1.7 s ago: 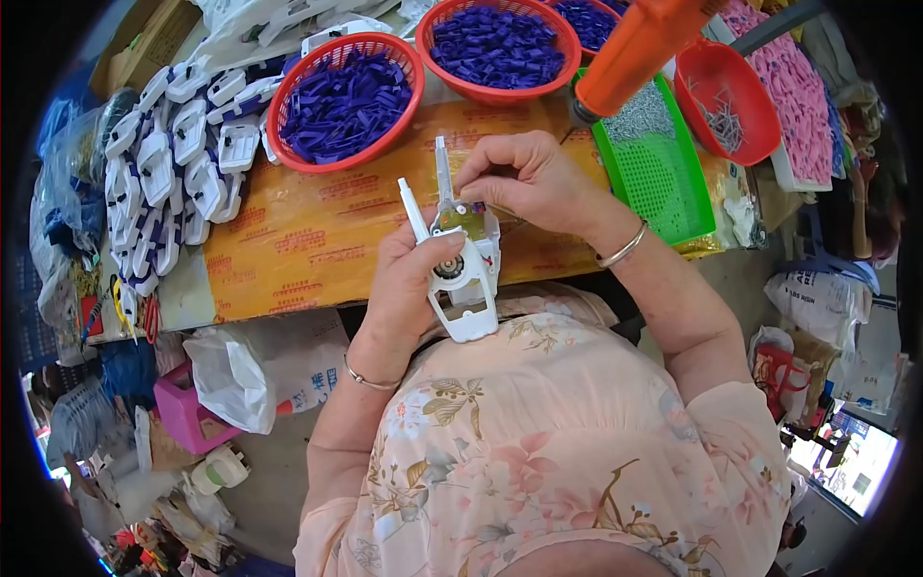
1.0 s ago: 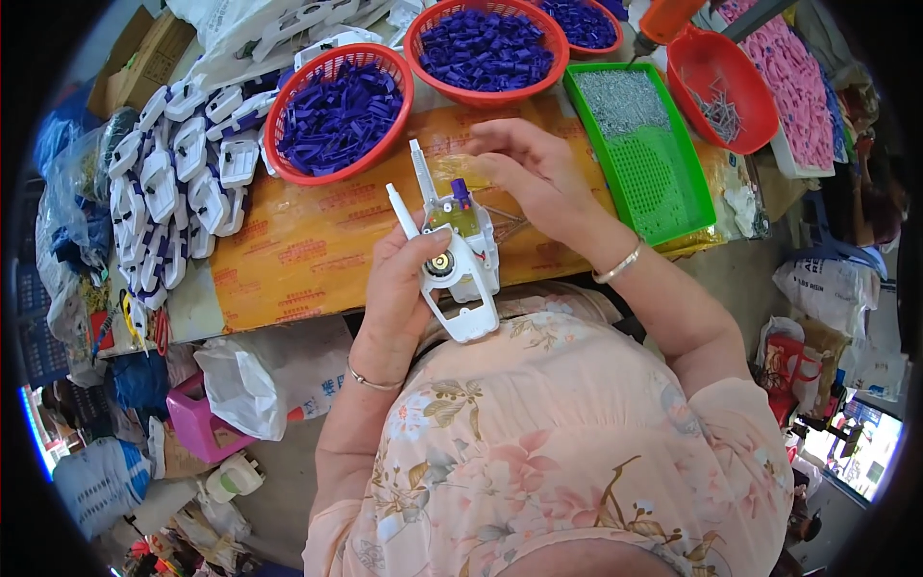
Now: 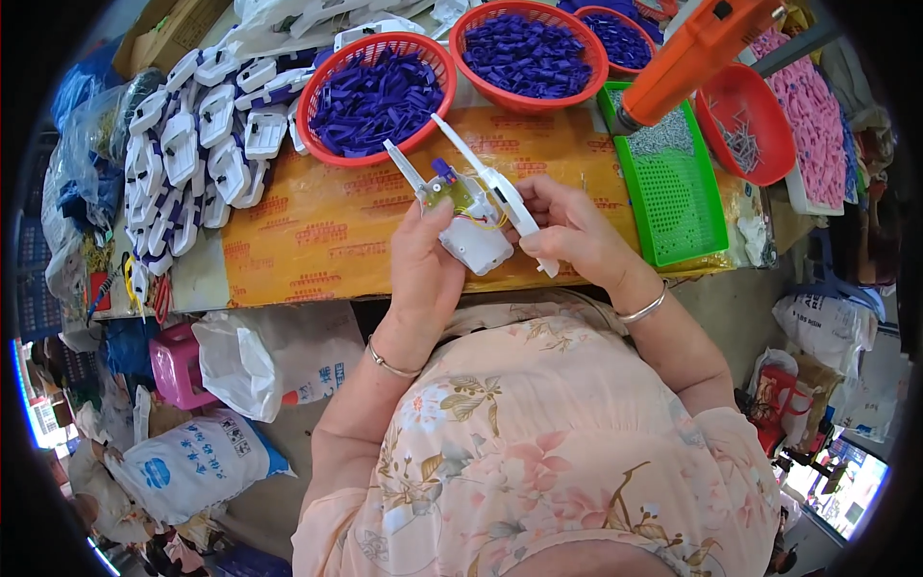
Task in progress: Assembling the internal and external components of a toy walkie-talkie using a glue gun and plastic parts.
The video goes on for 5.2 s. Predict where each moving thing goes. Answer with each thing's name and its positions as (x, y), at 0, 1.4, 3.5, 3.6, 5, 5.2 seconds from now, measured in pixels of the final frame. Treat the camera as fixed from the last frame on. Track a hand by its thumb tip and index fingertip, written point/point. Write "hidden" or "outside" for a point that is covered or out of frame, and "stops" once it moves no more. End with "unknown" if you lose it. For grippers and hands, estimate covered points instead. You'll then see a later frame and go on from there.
white toy walkie-talkie body: (473, 216) (478, 217) (529, 178) (529, 177) (504, 189) (504, 189)
left hand: (444, 198)/(464, 177) (480, 222)/(484, 195) (360, 98)/(362, 94) (369, 106)/(368, 98) (477, 204)/(467, 191) (479, 204)/(469, 193)
right hand: (524, 249)/(496, 203) (481, 262)/(497, 193) (510, 218)/(540, 157) (511, 218)/(541, 157) (493, 230)/(517, 160) unknown

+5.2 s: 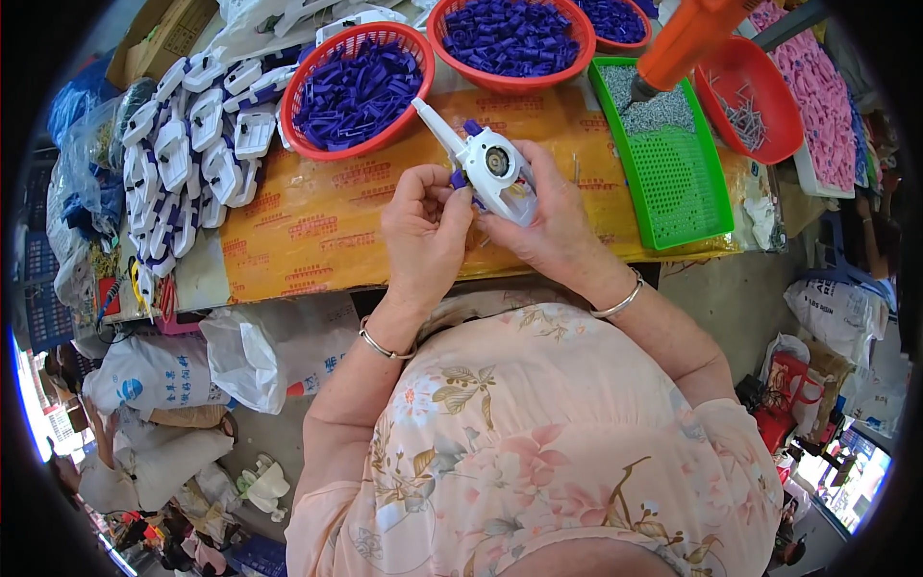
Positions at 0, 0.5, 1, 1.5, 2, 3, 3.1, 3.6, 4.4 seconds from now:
white toy walkie-talkie body: (491, 173) (491, 174) (498, 182) (487, 196) (492, 194) (482, 206) stops
purple plastic side button: (459, 179) (456, 183) (466, 193) (457, 214) (461, 216) hidden hidden hidden hidden
left hand: (466, 190)/(455, 179) (465, 191)/(454, 177) (478, 206)/(461, 168) (475, 223)/(471, 151) (484, 232)/(475, 158) (485, 246)/(477, 163) (484, 245)/(476, 161) (485, 243)/(474, 161) (495, 233)/(475, 166)

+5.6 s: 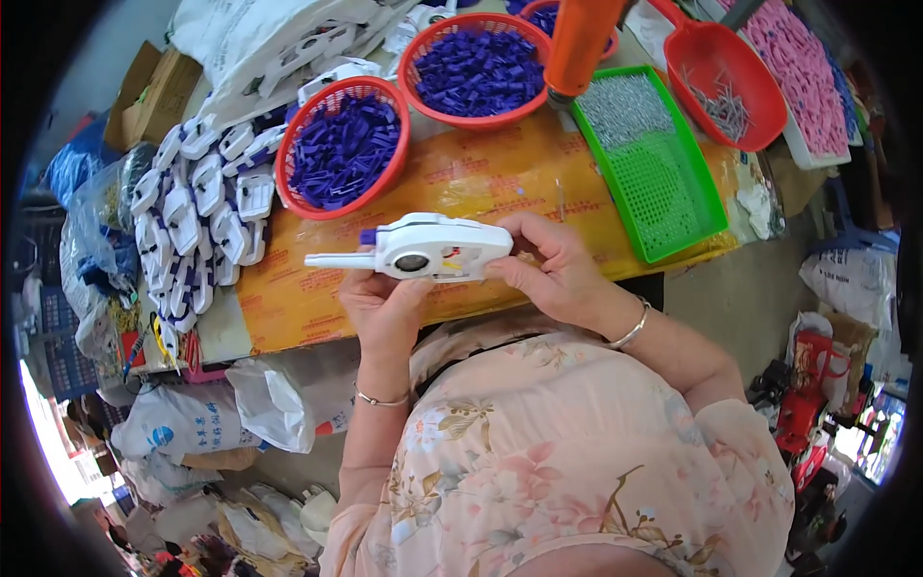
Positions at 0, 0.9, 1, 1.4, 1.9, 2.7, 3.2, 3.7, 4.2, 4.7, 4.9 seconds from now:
white toy walkie-talkie body: (430, 250) (500, 233) (502, 230) (491, 233) (474, 254) (502, 248) (494, 268) (477, 281) (497, 297) stops
purple plastic side button: hidden (465, 222) (472, 209) (470, 203) hidden hidden hidden hidden hidden hidden hidden
left hand: (426, 281)/(399, 234) (496, 290)/(470, 218) (507, 299)/(495, 242) (488, 291)/(484, 268) (449, 241)/(432, 200) (491, 218)/(495, 210) (480, 207)/(487, 195) (448, 211)/(454, 206) (471, 226)/(478, 222) (483, 223)/(491, 224) (482, 223)/(489, 222)
right hand: (491, 275)/(487, 249) (517, 201)/(506, 200) (527, 187)/(511, 187) (522, 204)/(501, 184) (489, 266)/(481, 230) (509, 270)/(502, 234) (519, 261)/(516, 227) (587, 35)/(585, 31) (560, 29)/(559, 29) (570, 43)/(571, 42) (552, 31)/(552, 31)

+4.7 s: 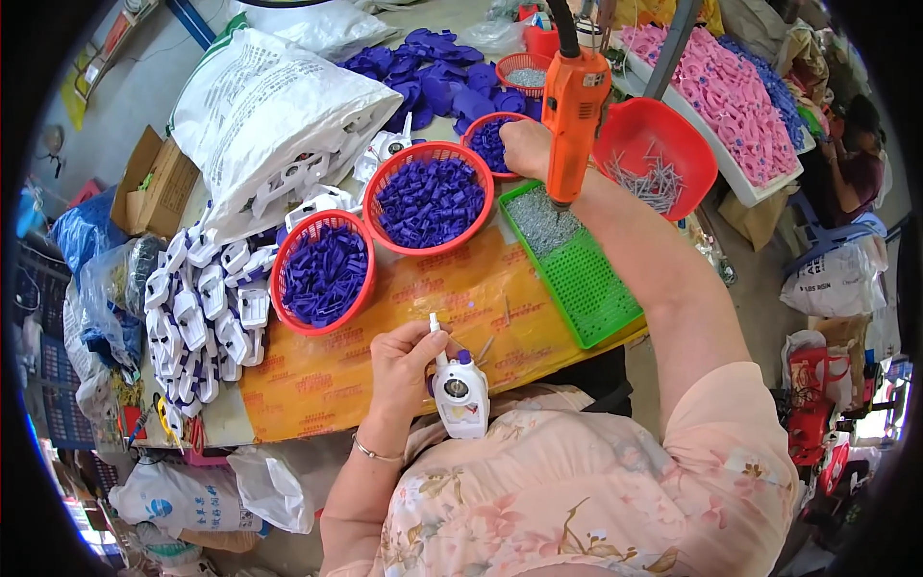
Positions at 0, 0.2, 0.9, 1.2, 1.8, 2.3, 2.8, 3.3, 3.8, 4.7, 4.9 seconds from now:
white toy walkie-talkie body: (460, 394) (458, 395) (458, 397) (467, 396) (466, 401) (471, 404) (473, 414) (453, 398) (422, 322) (370, 353) (372, 357)
purple plastic side button: hidden hidden hidden hidden hidden hidden hidden (424, 390) (390, 319) hidden hidden
small purple antenna cap: hidden hidden hidden (569, 238) (453, 309) (454, 321) (435, 319) (419, 317) (374, 255) (284, 327) (288, 330)
left hand: (441, 334)/(448, 333) (441, 334)/(447, 332) (442, 338)/(450, 337) (456, 331)/(464, 332) (457, 338)/(464, 330) (467, 343)/(473, 340) (472, 352)/(476, 344) (428, 331)/(430, 324) (396, 343)/(415, 340) (339, 350)/(341, 325) (342, 357)/(343, 333)
right hand: (513, 150)/(514, 149) (495, 143)/(497, 141) (536, 124)/(531, 128) (566, 222)/(557, 234) (459, 301)/(450, 301) (458, 313)/(454, 315) (458, 337)/(466, 342) (478, 362)/(466, 319) (450, 340)/(443, 342) (386, 198)/(388, 190) (420, 138)/(420, 134)

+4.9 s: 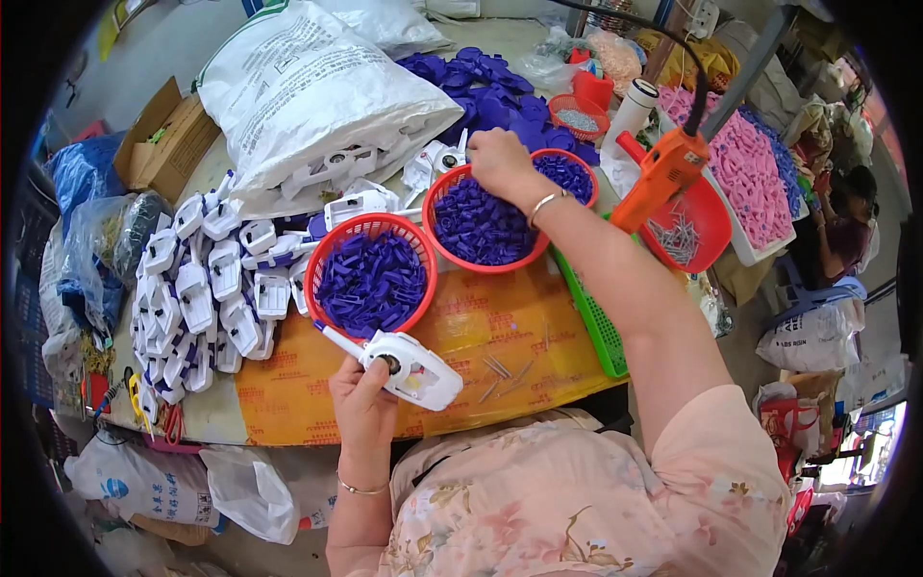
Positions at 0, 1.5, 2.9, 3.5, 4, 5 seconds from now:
white toy walkie-talkie body: (410, 368) (452, 381) (459, 379) (453, 391) (456, 399) (484, 342)
small purple antenna cap: (319, 326) (377, 325) (390, 350) (355, 398) (352, 409) (443, 241)
purple oval faceplate: hidden (453, 370) (473, 389) (462, 396) (463, 405) (487, 349)
left hand: (378, 364)/(379, 338) (415, 352)/(430, 331) (473, 385)/(443, 334) (461, 418)/(435, 361) (463, 431)/(429, 370) (501, 394)/(471, 349)
right hand: (475, 155)/(474, 152) (492, 372)/(435, 356) (483, 405)/(468, 376) (492, 406)/(485, 374) (489, 422)/(484, 383) (507, 347)/(494, 325)

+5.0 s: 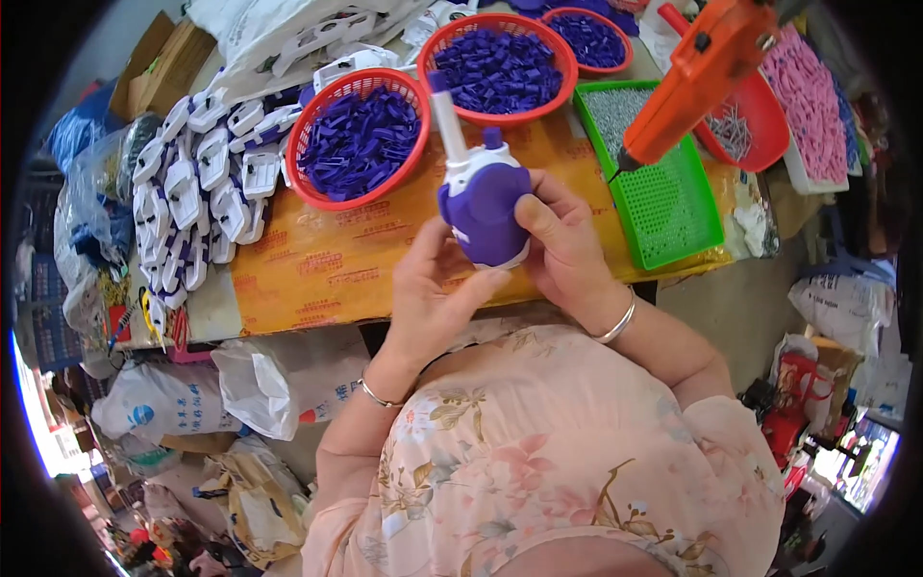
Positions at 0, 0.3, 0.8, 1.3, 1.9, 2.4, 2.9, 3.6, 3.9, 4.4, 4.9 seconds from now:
white toy walkie-talkie body: (485, 202) (495, 220) (502, 224) (488, 215) (254, 196) (246, 203) (260, 212) (280, 225) stops
small purple antenna cap: (437, 82) (525, 107) (560, 117) (553, 114) hidden hidden hidden hidden hidden hidden hidden
purple oval faceplate: (490, 212) (506, 226) (507, 234) (493, 223) (263, 200) hidden hidden hidden hidden hidden hidden
white walkie-talkie back shell: hidden hidden hidden hidden hidden hidden hidden (349, 16) outside (352, 184) (387, 279)
white walkie-talkie front shell with speaker: hidden hidden hidden hidden hidden hidden hidden (378, 61) (335, 54) (473, 201) (481, 230)
left hand: (504, 271)/(473, 213) (499, 268)/(482, 245) (493, 275)/(475, 234) (476, 268)/(466, 237) (275, 241)/(253, 215) (273, 244)/(255, 215) (304, 159)/(292, 158) (318, 21)/(333, 3) outside (346, 160)/(375, 128) (372, 260)/(396, 233)
right hand: (514, 210)/(501, 185) (529, 204)/(517, 169) (525, 215)/(521, 188) (507, 230)/(506, 199) (513, 242)/(508, 212) (503, 250)/(499, 239) (499, 252)/(498, 243) (490, 257)/(490, 246) (493, 257)/(493, 247) (542, 193)/(518, 186) (528, 234)/(523, 228)

